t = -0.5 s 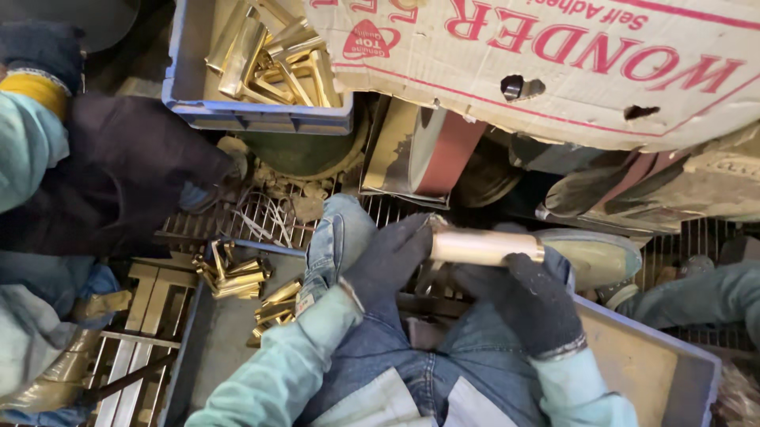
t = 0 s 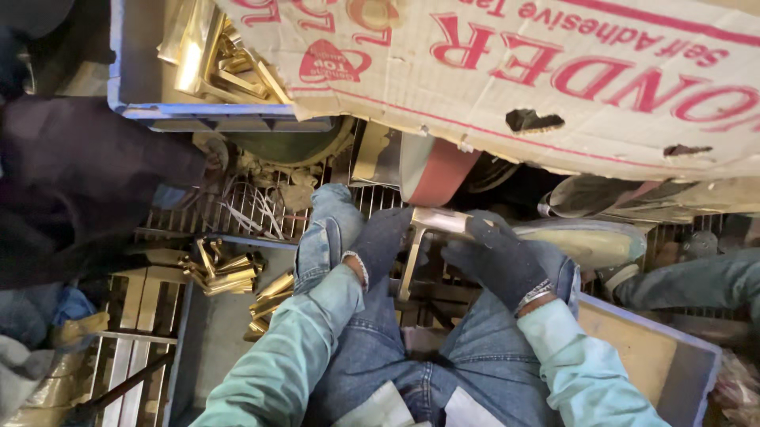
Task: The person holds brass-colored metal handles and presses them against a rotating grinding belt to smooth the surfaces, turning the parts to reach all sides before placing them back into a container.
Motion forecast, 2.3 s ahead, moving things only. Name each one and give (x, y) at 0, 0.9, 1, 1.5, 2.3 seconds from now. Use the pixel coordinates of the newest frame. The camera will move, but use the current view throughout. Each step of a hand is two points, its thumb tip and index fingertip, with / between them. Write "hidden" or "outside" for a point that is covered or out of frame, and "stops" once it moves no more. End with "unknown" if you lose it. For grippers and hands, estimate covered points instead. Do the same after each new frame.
brass metal handle: (437, 224) (443, 218) (443, 221) (431, 226) (282, 374)
left hand: (412, 225)/(424, 222) (406, 218)/(420, 221) (409, 231)/(423, 223) (402, 279)/(398, 264) (280, 369)/(270, 351)
right hand: (448, 250)/(457, 230) (454, 243)/(445, 225) (463, 223)/(457, 223) (477, 239)/(463, 226) (339, 302)/(329, 295)

